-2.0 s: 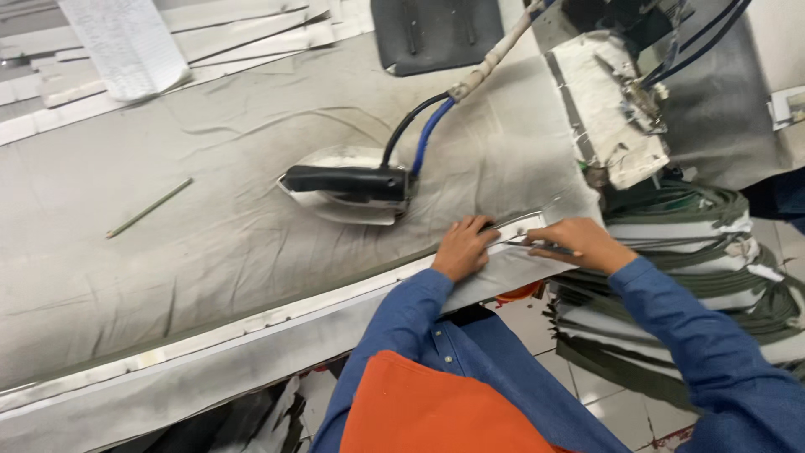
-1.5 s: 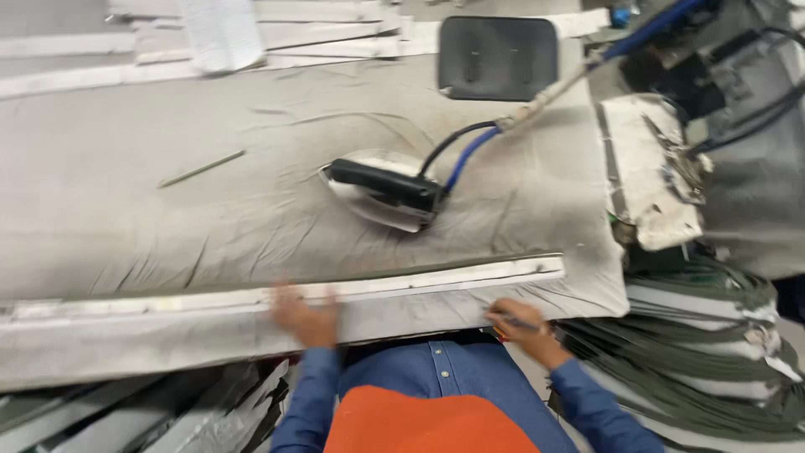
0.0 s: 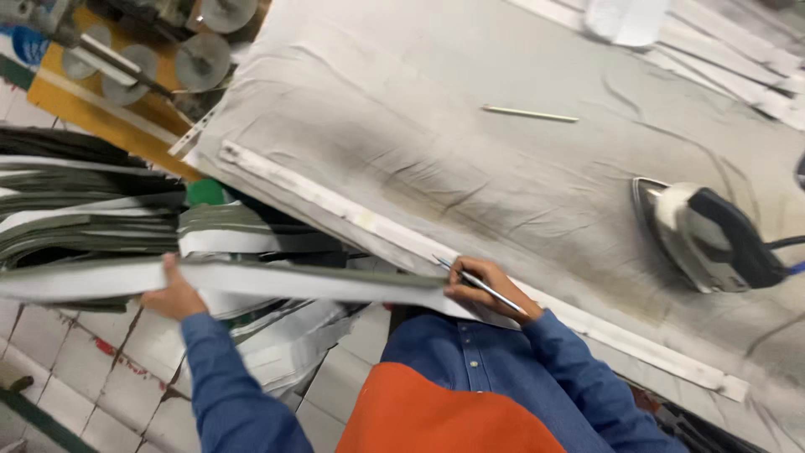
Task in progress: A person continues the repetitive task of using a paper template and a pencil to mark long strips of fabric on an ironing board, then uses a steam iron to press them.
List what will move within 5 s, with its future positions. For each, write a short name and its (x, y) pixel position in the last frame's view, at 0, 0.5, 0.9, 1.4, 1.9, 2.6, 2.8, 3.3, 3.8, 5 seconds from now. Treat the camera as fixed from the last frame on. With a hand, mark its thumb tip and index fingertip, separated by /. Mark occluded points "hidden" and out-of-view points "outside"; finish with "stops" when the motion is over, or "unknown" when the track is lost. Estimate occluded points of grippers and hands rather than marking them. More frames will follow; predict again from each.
silver marking pencil: (481, 286) (460, 304) (565, 303) (537, 337) (516, 326) (729, 405) (750, 413) (783, 422) (791, 424) (698, 396)
long white paper template: (472, 269) (457, 269) (565, 251) (546, 217) (546, 217) (546, 217) (546, 217) (546, 217) (546, 217) (518, 255)
green and white fabric strip: (195, 279) (228, 236) stops
green and white fabric strip: (239, 298) (239, 298) (248, 295) (302, 287) (390, 275) (437, 230) (454, 231) (498, 261) (507, 267) (495, 266)
left hand: (163, 257)/(136, 293) (252, 273)/(255, 283) (277, 291)/(284, 301) unknown
right hand: (446, 298)/(457, 295) (449, 298)/(443, 282) (549, 290)/(551, 271) (518, 301)/(505, 291) (467, 357)/(466, 340) (698, 386)/(708, 394) (724, 394)/(731, 403) (790, 421)/(799, 412) (787, 423)/(794, 404) (697, 389)/(699, 367)

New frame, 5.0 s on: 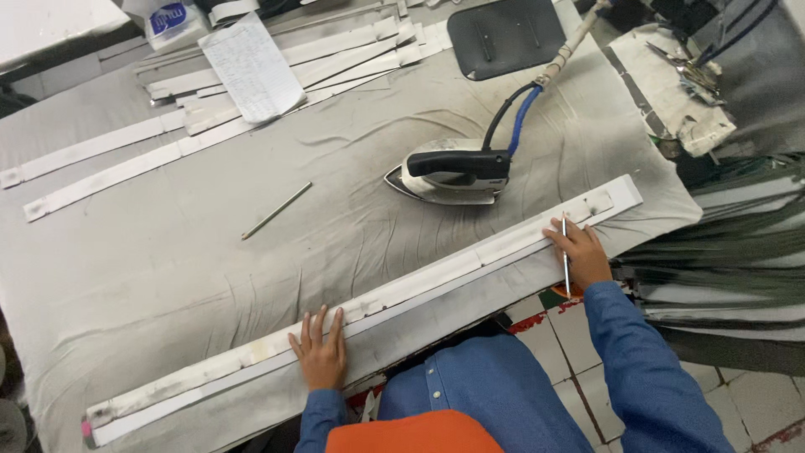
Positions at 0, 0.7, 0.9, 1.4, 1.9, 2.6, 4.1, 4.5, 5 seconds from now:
silver marking pencil: (566, 257) (636, 206) (597, 235) (607, 233) (609, 235) (418, 304) (393, 310) (76, 384) (108, 389)
long white paper template: (365, 306) (388, 299) (391, 297) (388, 301) (385, 301) (380, 304) (387, 302) stops
green and white fabric strip: (367, 322) (390, 312) stops
left hand: (340, 342)/(340, 318) (339, 345)/(346, 325) (345, 339)/(353, 320) (361, 338)/(369, 315) (369, 323)/(325, 328) (190, 412)/(165, 433) (128, 423)/(95, 431) (190, 397)/(132, 408) (116, 436)/(101, 424)
right hand: (562, 253)/(547, 239) (625, 203)/(629, 195) (594, 230)/(588, 212) (608, 226)/(601, 210) (607, 226)/(599, 209) (413, 298)/(395, 296) (375, 310)/(362, 301) (76, 416)/(100, 407) (95, 412)/(97, 406)

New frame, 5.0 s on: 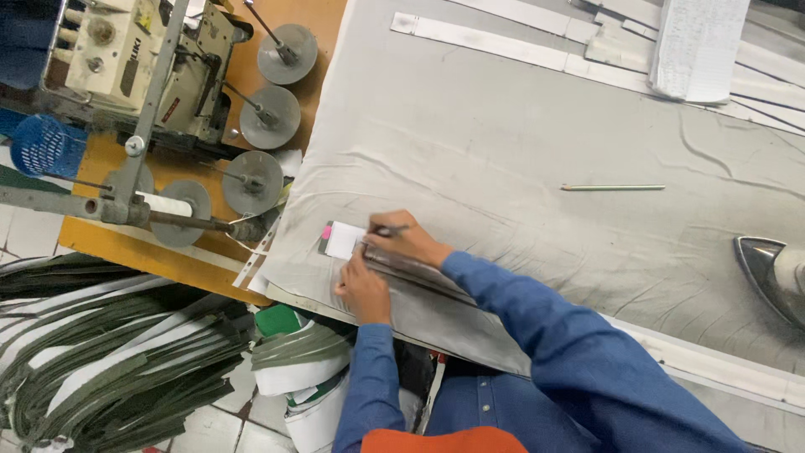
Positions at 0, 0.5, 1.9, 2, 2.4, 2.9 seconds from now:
silver marking pencil: (387, 232) (408, 272) (664, 407) (666, 409) (684, 421) outside
left hand: (367, 273)/(362, 254) (353, 285)/(355, 253) (604, 360)/(619, 348) (607, 357)/(624, 346) (604, 359)/(630, 355) (664, 386)/(684, 379)
right hand: (368, 242)/(371, 238) (385, 273)/(383, 271) (633, 375)/(635, 373) (632, 374)/(633, 373) (659, 386)/(659, 385) (778, 437)/(777, 434)

